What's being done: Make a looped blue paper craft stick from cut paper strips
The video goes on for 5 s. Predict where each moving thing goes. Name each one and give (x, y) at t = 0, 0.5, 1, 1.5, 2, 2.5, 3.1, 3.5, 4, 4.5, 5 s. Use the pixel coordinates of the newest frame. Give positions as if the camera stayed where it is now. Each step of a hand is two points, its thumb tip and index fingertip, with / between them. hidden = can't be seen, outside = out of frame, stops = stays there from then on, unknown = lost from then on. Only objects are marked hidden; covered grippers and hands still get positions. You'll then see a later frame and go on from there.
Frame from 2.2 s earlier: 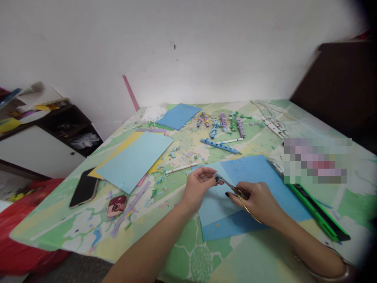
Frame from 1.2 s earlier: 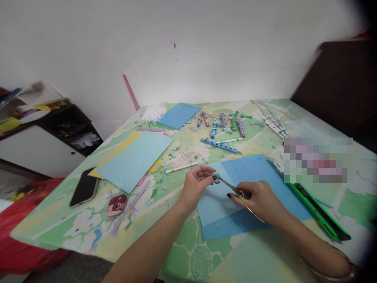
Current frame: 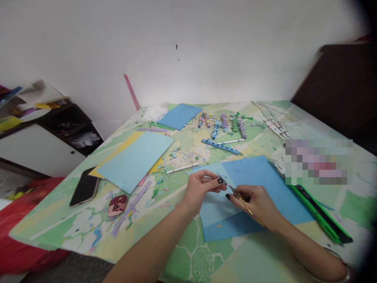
right hand: (229, 196)/(244, 205) (229, 196)/(245, 205) (229, 196)/(244, 206) (229, 197)/(244, 205) (230, 196)/(243, 205) (231, 196)/(243, 204) (233, 195)/(242, 202) (232, 195)/(241, 201) stops

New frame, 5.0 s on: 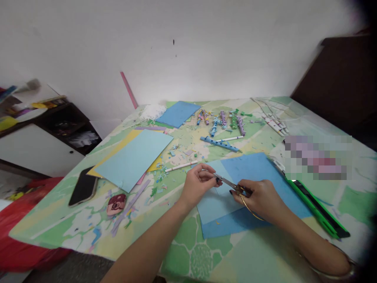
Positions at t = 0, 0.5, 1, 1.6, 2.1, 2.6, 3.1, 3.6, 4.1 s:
gold-handled scissors: (238, 189) (245, 173) (248, 169) stops
small light blue paper strip: (218, 178) (220, 178) (224, 180) (228, 189) (227, 189) (226, 183) (222, 181) stops
left hand: (222, 179)/(214, 173) (223, 178)/(215, 174) (223, 179)/(216, 175) (229, 191)/(225, 185) (230, 195)/(228, 186) (227, 183)/(226, 183) (223, 177)/(223, 175) (220, 176)/(218, 176) (223, 180)/(223, 180)
right hand: (234, 191)/(239, 196) (245, 177)/(247, 170) (236, 183)/(231, 174) (233, 188)/(226, 189) (233, 187)/(226, 185) (231, 183)/(228, 178) (224, 184)/(224, 184) (230, 177)/(228, 177) (227, 178)/(226, 181)

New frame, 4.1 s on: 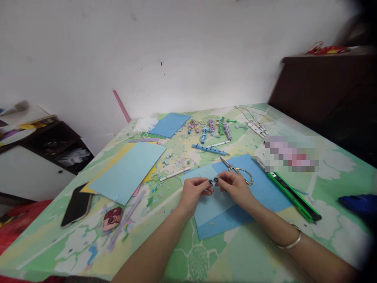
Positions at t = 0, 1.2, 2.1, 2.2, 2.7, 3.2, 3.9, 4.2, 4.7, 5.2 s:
small light blue paper strip: (213, 182) (195, 181) (201, 183) (201, 183) (207, 181) (200, 178) (196, 177) (199, 183) (206, 190) (206, 190)
left hand: (212, 181)/(213, 182) (189, 177)/(189, 175) (195, 178)/(197, 178) (194, 177)/(197, 177) (205, 178)/(202, 174) (200, 181)/(201, 168) (193, 180)/(196, 174) (197, 182)/(202, 180) (196, 181)/(200, 179) (214, 223)/(220, 208)
right hand: (216, 179)/(215, 182) (213, 198)/(206, 188) (214, 196)/(211, 190) (215, 193)/(214, 191) (210, 180)/(210, 181) (200, 176)/(197, 176) (202, 177)/(203, 177) (203, 177)/(209, 173) (212, 209)/(199, 199) (223, 204)/(213, 191)

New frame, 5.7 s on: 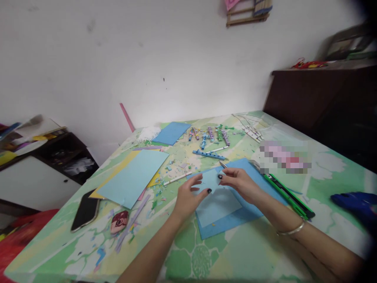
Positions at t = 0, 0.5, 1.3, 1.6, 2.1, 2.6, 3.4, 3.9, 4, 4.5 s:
small light blue paper strip: (215, 179) (215, 185) (215, 194) (216, 192) (215, 194) (215, 195) (216, 194) (218, 183) (222, 185) (217, 184)
left hand: (208, 190)/(203, 176) (220, 187)/(216, 185) (219, 187)/(218, 188) (219, 187)/(216, 187) (219, 187)/(217, 187) (219, 188)/(216, 189) (218, 187)/(216, 188) (211, 185)/(214, 180) (214, 188)/(215, 174) (215, 185)/(216, 185)
right hand: (219, 177)/(217, 178) (217, 183)/(218, 185) (217, 191)/(217, 191) (220, 187)/(216, 183) (219, 185)/(218, 184) (220, 184)/(219, 186) (222, 186)/(219, 182) (225, 183)/(224, 177) (225, 187)/(225, 177) (218, 188)/(222, 185)

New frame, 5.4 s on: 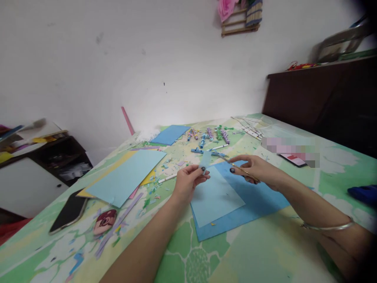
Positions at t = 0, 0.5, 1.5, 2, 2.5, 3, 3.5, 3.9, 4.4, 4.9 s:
gold-handled scissors: (240, 168) (229, 182) (227, 182) (227, 182) (232, 173) (229, 180) (231, 172) (232, 173) (228, 177) (228, 176)
small light blue paper strip: (206, 160) (210, 161) (211, 163) (211, 163) (218, 169) (218, 183) (218, 173) (217, 173) (213, 173) (216, 176)
left hand: (206, 168)/(204, 169) (210, 170)/(209, 171) (210, 172)/(210, 173) (210, 172)/(210, 174) (216, 176)/(216, 174) (222, 188)/(217, 183) (216, 173)/(212, 177) (217, 175)/(215, 176) (211, 170)/(207, 171) (216, 177)/(215, 177)
right hand: (231, 170)/(231, 166) (219, 187)/(226, 189) (221, 189)/(223, 190) (221, 190)/(224, 191) (222, 172)/(225, 180) (220, 181)/(221, 182) (223, 174)/(223, 175) (221, 174)/(221, 176) (218, 180)/(226, 183) (220, 179)/(226, 181)

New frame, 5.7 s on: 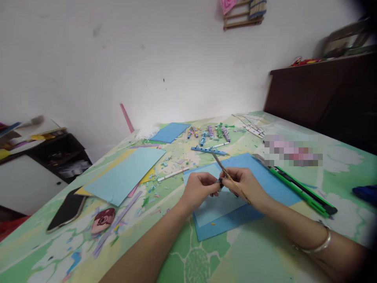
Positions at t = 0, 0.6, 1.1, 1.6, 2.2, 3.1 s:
small light blue paper strip: (220, 184) (211, 168) (211, 169) (210, 168) (210, 170) (215, 170)
left hand: (223, 186)/(221, 187) (211, 168)/(210, 168) (211, 169)/(211, 168) (212, 169)/(211, 169) (210, 172)/(208, 170) (211, 171)/(212, 170)
right hand: (223, 181)/(222, 182) (222, 183)/(230, 187) (222, 184)/(230, 188) (223, 183)/(232, 189) (225, 183)/(229, 188) (222, 175)/(224, 183)

